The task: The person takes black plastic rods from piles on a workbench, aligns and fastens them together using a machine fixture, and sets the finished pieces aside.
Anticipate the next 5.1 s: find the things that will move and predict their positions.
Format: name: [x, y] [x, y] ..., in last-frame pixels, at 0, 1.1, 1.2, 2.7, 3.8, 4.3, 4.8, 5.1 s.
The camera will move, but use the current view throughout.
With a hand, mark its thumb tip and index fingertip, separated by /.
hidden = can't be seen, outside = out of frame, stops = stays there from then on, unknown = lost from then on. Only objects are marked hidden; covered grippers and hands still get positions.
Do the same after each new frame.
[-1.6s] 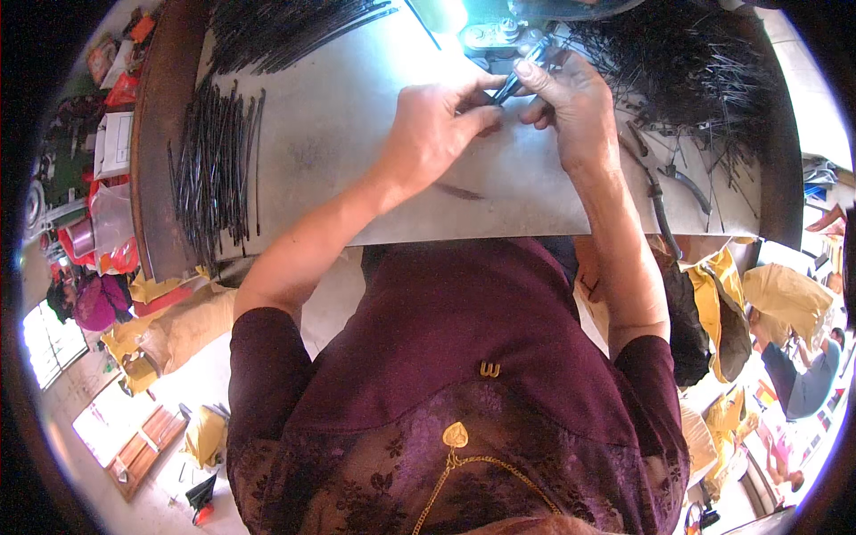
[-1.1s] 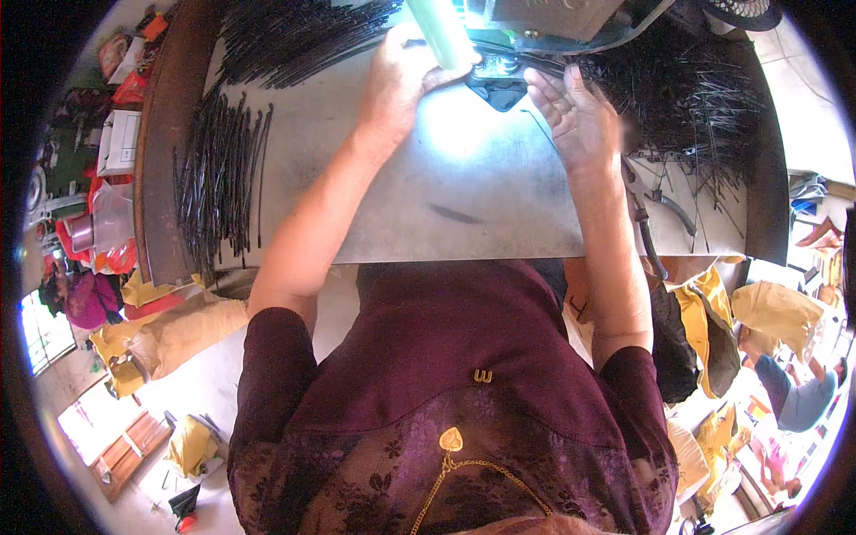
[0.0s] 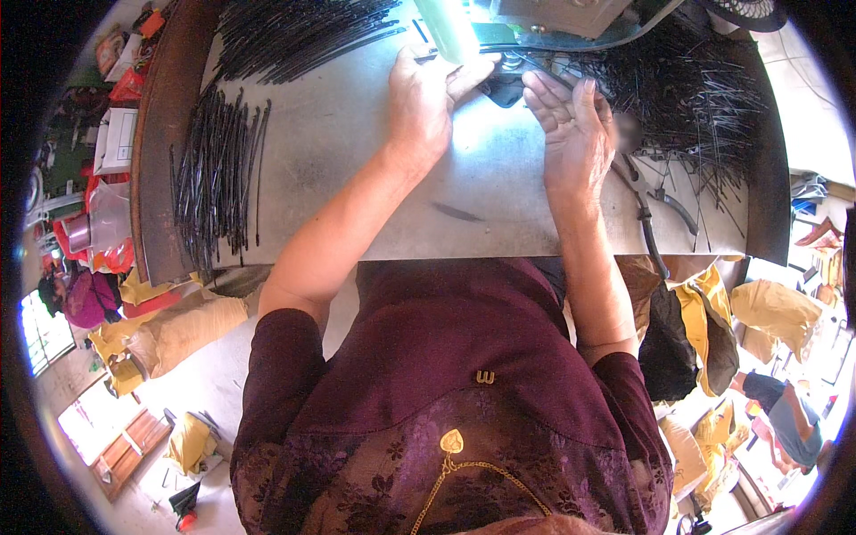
black folding rib assembly: [508, 58] [512, 60] [509, 59] [510, 58] [405, 121] [431, 130] [462, 140] [468, 138]
thin black rod: hidden hidden hidden hidden hidden [572, 99] [531, 165] [531, 161]
left hand: [474, 61]/[466, 43] [470, 53]/[481, 51] [476, 64]/[479, 61] [476, 58]/[475, 45] [412, 25]/[423, 35] [445, 46]/[452, 45] [504, 62]/[512, 64] [505, 62]/[512, 64]
right hand: [594, 83]/[569, 79] [595, 81]/[572, 77] [589, 78]/[566, 75] [591, 71]/[565, 68] [692, 138]/[702, 144] [570, 100]/[575, 102] [527, 71]/[516, 81] [525, 63]/[515, 71]

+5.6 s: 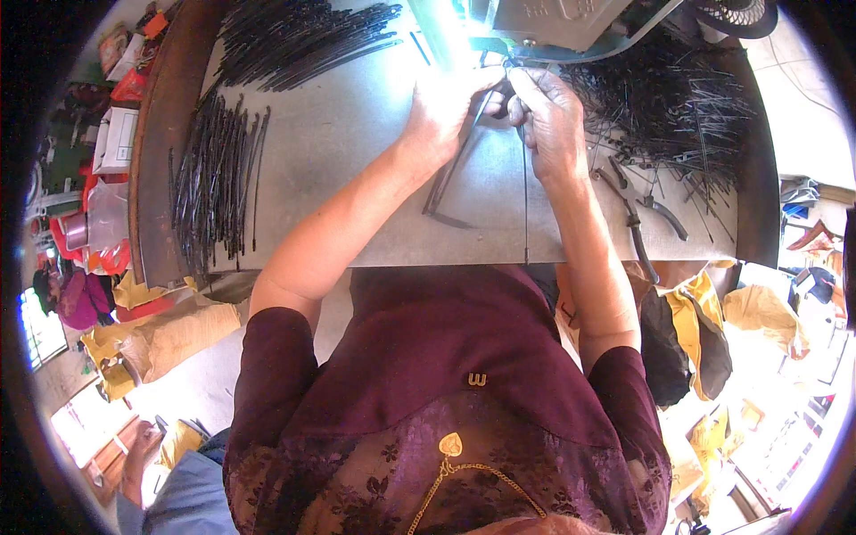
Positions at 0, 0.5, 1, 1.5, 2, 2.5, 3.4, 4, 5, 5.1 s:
black folding rib assembly: [457, 147] [450, 147] [483, 162] [484, 153] [494, 154] [486, 153] [495, 157] [294, 152] [271, 165] [271, 165]
thin black rod: [524, 167] [545, 168] [534, 176] [541, 165] [534, 165] [533, 164] [538, 165] hidden hidden hidden
left hand: [495, 75]/[504, 68] [488, 75]/[492, 70] [502, 91]/[507, 92] [499, 79]/[501, 82] [495, 78]/[502, 77] [494, 81]/[500, 81] [503, 78]/[500, 73] [317, 100]/[311, 76] [394, 99]/[383, 90] [398, 102]/[387, 93]
right hand: [520, 74]/[507, 78] [514, 72]/[510, 82] [522, 96]/[511, 100] [521, 81]/[509, 87] [519, 79]/[506, 88] [519, 81]/[506, 88] [521, 81]/[509, 88] [538, 127]/[542, 120] [538, 130]/[530, 130] [538, 130]/[529, 126]

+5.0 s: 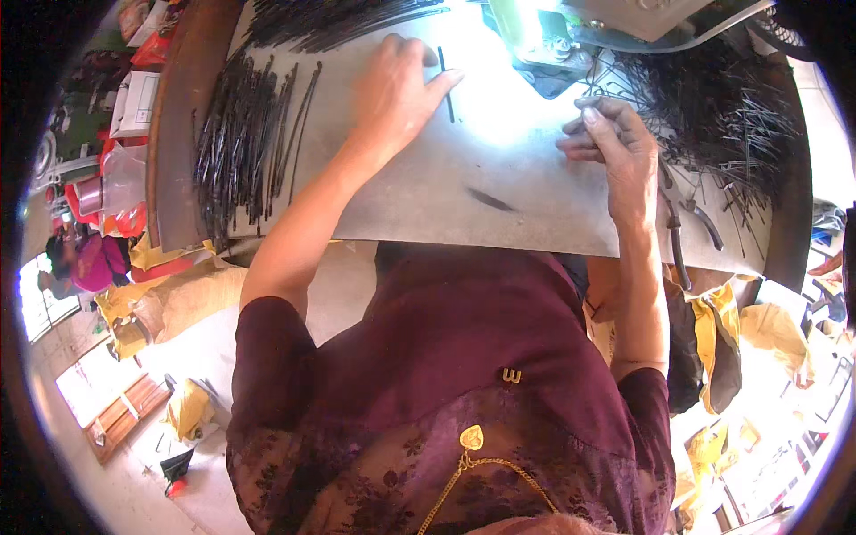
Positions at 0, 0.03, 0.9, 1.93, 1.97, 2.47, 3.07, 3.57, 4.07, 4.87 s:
short black strut: [447, 84] [447, 75] [531, 60] [538, 62] [539, 62] [548, 48] [578, 94] [581, 184] [583, 120] [579, 102]
black folding rib assembly: hidden hidden hidden hidden hidden hidden hidden [386, 20] [448, 138] [501, 120]
left hand: [439, 68]/[428, 58] [444, 71]/[432, 61] [525, 58]/[528, 45] [539, 51]/[545, 48] [539, 51]/[545, 48] [541, 51]/[546, 39] [549, 78]/[554, 69] [464, 19]/[450, 7] [526, 47]/[524, 38] [549, 54]/[557, 49]
right hand: [591, 117]/[583, 116] [592, 117]/[582, 112] [572, 94]/[575, 74] [573, 85]/[576, 64] [573, 85]/[576, 64] [573, 81]/[574, 65] [608, 102]/[598, 79] [561, 172]/[563, 120] [580, 82]/[566, 81] [583, 78]/[568, 78]

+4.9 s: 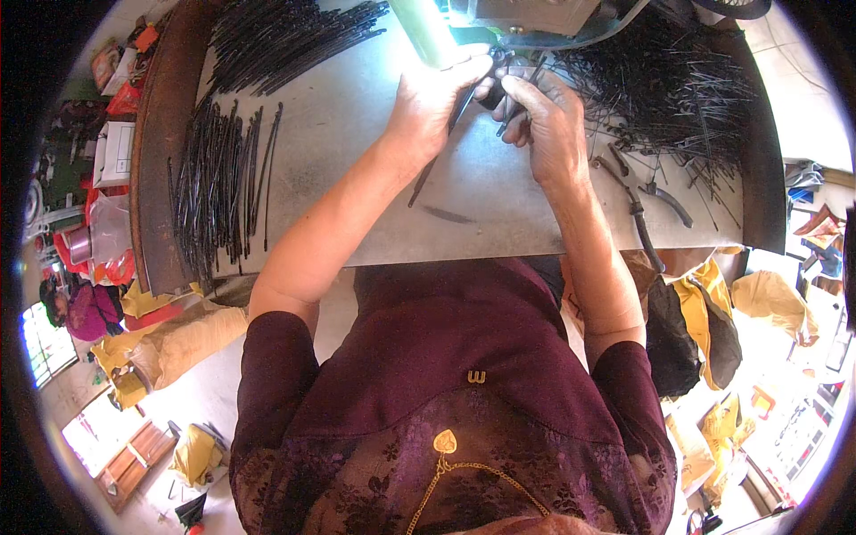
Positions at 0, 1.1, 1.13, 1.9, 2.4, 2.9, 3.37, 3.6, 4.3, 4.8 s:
short black strut: [516, 107] [512, 106] [512, 106] [528, 102] [483, 95] [495, 99] [510, 98] hidden hidden hidden
black folding rib assembly: [445, 138] [451, 135] [451, 136] [442, 137] [474, 151] [469, 148] [484, 107] [476, 61] [484, 58] [487, 60]
left hand: [482, 67]/[490, 60] [487, 66]/[497, 61] [487, 67]/[497, 62] [484, 65]/[484, 55] [481, 124]/[488, 110] [479, 133]/[482, 109] [465, 114]/[469, 95] [426, 54]/[428, 44] [444, 53]/[449, 43] [450, 57]/[452, 49]
right hand: [516, 83]/[504, 86] [510, 84]/[496, 95] [510, 83]/[496, 93] [512, 75]/[505, 79] [493, 93]/[490, 81] [507, 102]/[507, 86] [526, 92]/[516, 91] [560, 76]/[549, 74] stops

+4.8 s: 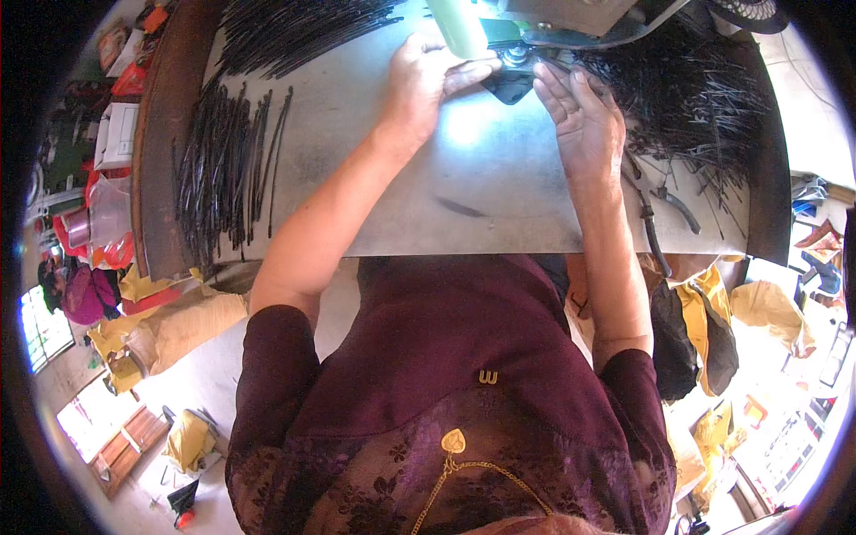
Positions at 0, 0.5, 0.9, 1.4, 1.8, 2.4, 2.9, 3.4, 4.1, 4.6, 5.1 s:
black folding rib assembly: [508, 53] [509, 69] [505, 50] [418, 120] [453, 137] [455, 133] [458, 135] [460, 136] [498, 152] [500, 135] [512, 135]
thin black rod: hidden hidden hidden [714, 175] [609, 127] [532, 156] [533, 155] [538, 153] [551, 164] [564, 147] [563, 146]
left hand: [472, 49]/[474, 40] [455, 33]/[460, 27] [439, 29]/[442, 24] [425, 33]/[431, 31] [470, 57]/[477, 63] [500, 57]/[502, 49] [504, 60]/[509, 50] [506, 62]/[511, 52] [518, 79]/[521, 85] [519, 66]/[521, 79] [522, 69]/[515, 66]
right hand: [584, 76]/[571, 69] [596, 51]/[579, 46] [595, 79]/[583, 77] [705, 187]/[701, 168] [614, 153]/[611, 119] [522, 65]/[521, 73] [528, 59]/[521, 65] [529, 57]/[522, 62] [536, 78]/[524, 86] [537, 69]/[525, 75] [536, 66]/[525, 74]

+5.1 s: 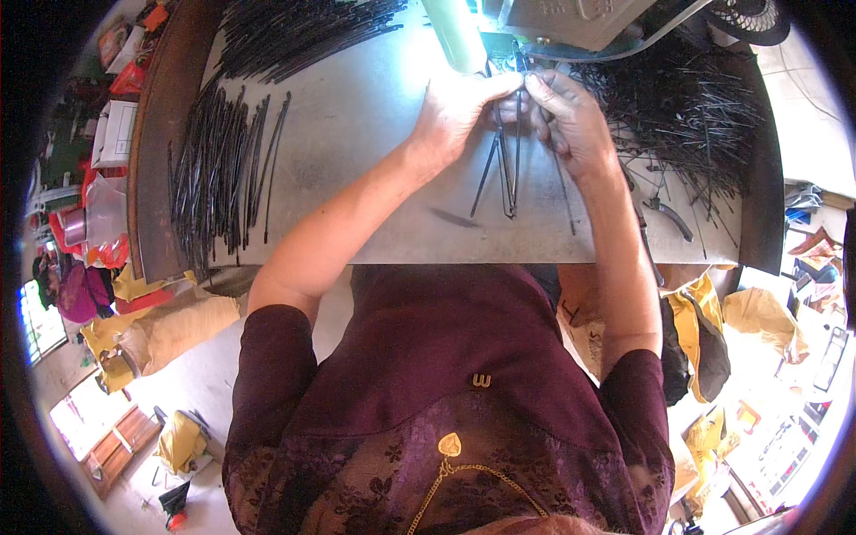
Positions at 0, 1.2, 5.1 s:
left hand: [518, 82]/[512, 79] [516, 81]/[516, 80] [223, 244]/[214, 240]

